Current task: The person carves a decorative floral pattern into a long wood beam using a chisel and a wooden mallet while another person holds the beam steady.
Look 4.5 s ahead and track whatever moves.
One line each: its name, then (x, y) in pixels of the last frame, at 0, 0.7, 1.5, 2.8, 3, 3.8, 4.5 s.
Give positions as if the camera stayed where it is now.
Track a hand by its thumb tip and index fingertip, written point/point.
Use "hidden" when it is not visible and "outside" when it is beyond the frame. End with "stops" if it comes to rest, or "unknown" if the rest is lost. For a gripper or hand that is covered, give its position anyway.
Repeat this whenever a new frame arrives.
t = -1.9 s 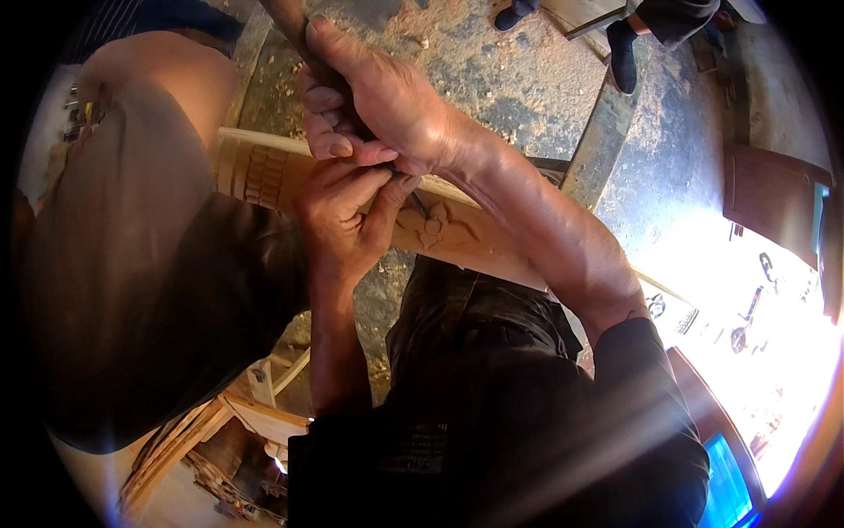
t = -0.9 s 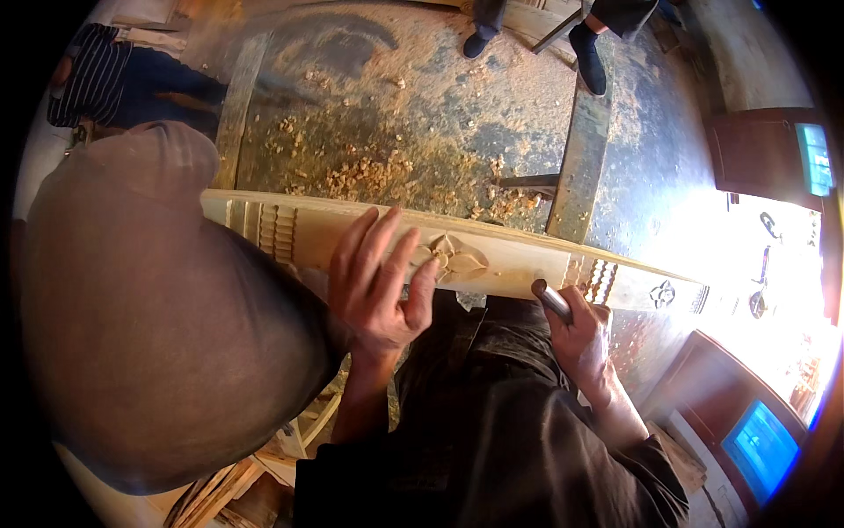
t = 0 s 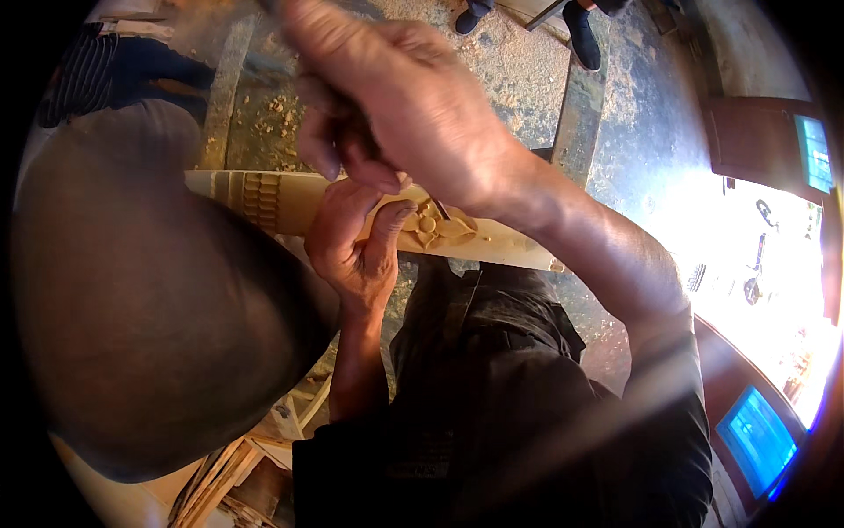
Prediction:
narrow chisel with dark wooden handle: (359, 121) (314, 115) (315, 119) (420, 101) (605, 167) (513, 292) (534, 280)
left hand: (405, 192)/(389, 182) (397, 186)/(384, 182) (395, 180)/(379, 170) (375, 182)/(380, 177) (366, 191)/(375, 179) (370, 212)/(376, 184) (490, 280)/(496, 270)
right hand: (259, 20)/(308, 130) (248, 64)/(314, 183) (251, 49)/(306, 166) outside/(397, 108) (539, 147)/(569, 226) (516, 303)/(525, 289) (539, 310)/(538, 301)

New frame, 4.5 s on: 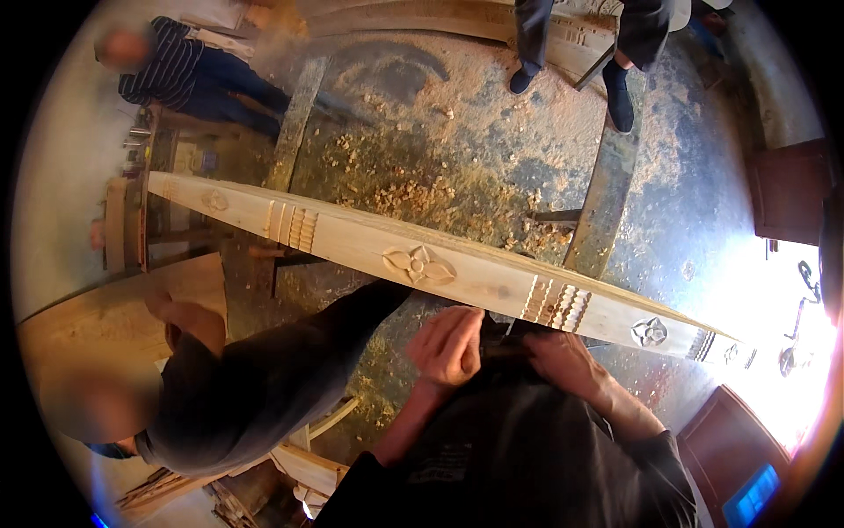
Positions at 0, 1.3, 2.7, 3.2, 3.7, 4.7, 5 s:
narrow chisel with dark wooden handle: (530, 330) (568, 438) (512, 464) (478, 478) (498, 505) (477, 515) (477, 515)
left hand: (472, 318)/(476, 310) (602, 322)/(624, 297) (582, 404)/(594, 398) (601, 427)/(605, 420) (586, 393)/(583, 382) (573, 472)/(573, 463) (573, 468)/(573, 461)
right hand: (531, 358)/(532, 350) (558, 428)/(557, 431) (511, 447)/(505, 441) (470, 458)/(463, 454) (497, 494)/(493, 492) (441, 507)/(438, 503) (389, 494)/(385, 489)

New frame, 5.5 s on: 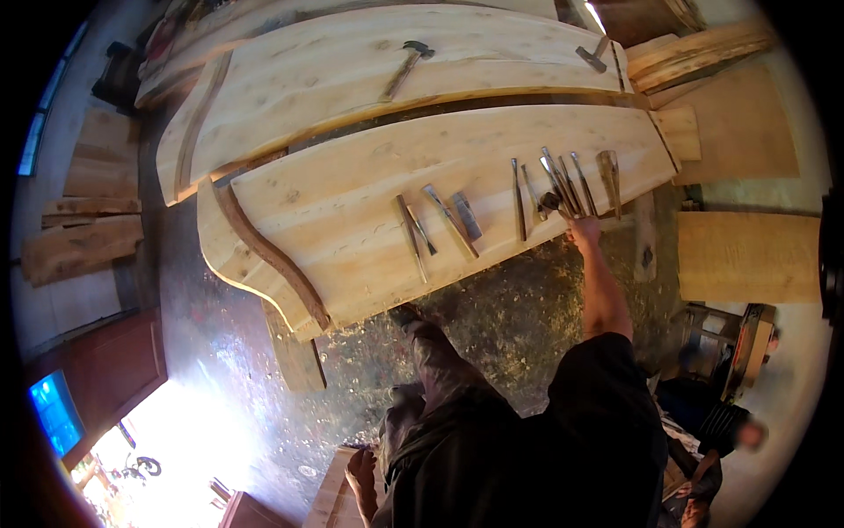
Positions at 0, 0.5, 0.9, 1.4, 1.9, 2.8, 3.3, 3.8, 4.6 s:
carving chisel with light wooden handle: (572, 191) (564, 188) (392, 286) (322, 520) outside outside outside stops
left hand: (368, 450)/(368, 448) (365, 442)/(362, 439) (369, 461)/(352, 460) outside outside outside stops
right hand: (567, 215)/(572, 224) (557, 186)/(562, 181) (381, 297)/(377, 293) outside/(320, 517) outside outside outside outside outside

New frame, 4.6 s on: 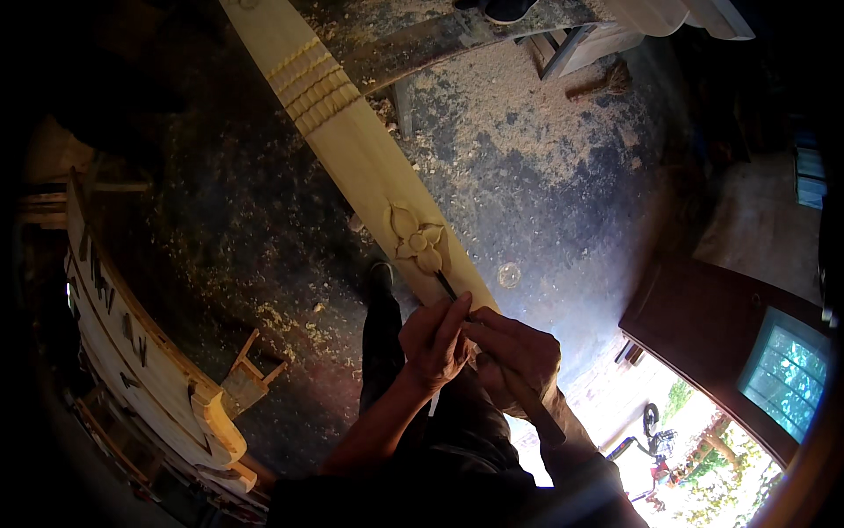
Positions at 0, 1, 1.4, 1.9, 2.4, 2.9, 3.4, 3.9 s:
carving chisel with light wooden handle: (496, 356) (495, 351) (495, 349) (495, 345) (488, 338) (497, 346) (502, 350) (496, 344)
left hand: (464, 318)/(467, 295) (487, 323)/(459, 303) (492, 324)/(461, 305) (492, 324)/(458, 300) (490, 316)/(459, 299) (493, 321)/(465, 306) stops
right hand: (485, 352)/(469, 324) (478, 346)/(467, 322) (479, 343)/(467, 322) (481, 341)/(465, 321) (472, 336)/(458, 316) (471, 343)/(462, 320) stops

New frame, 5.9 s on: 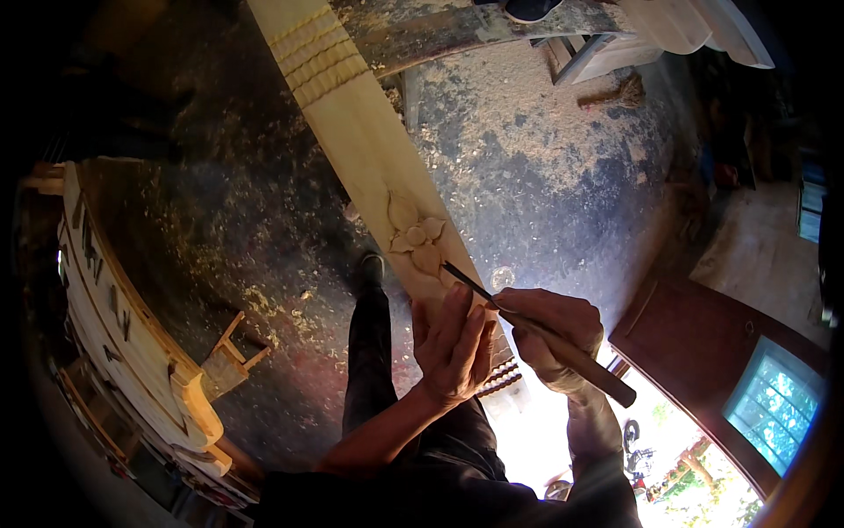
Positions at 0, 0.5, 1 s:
right hand: (511, 322)/(504, 299) (505, 321)/(490, 297) (503, 323)/(481, 300)

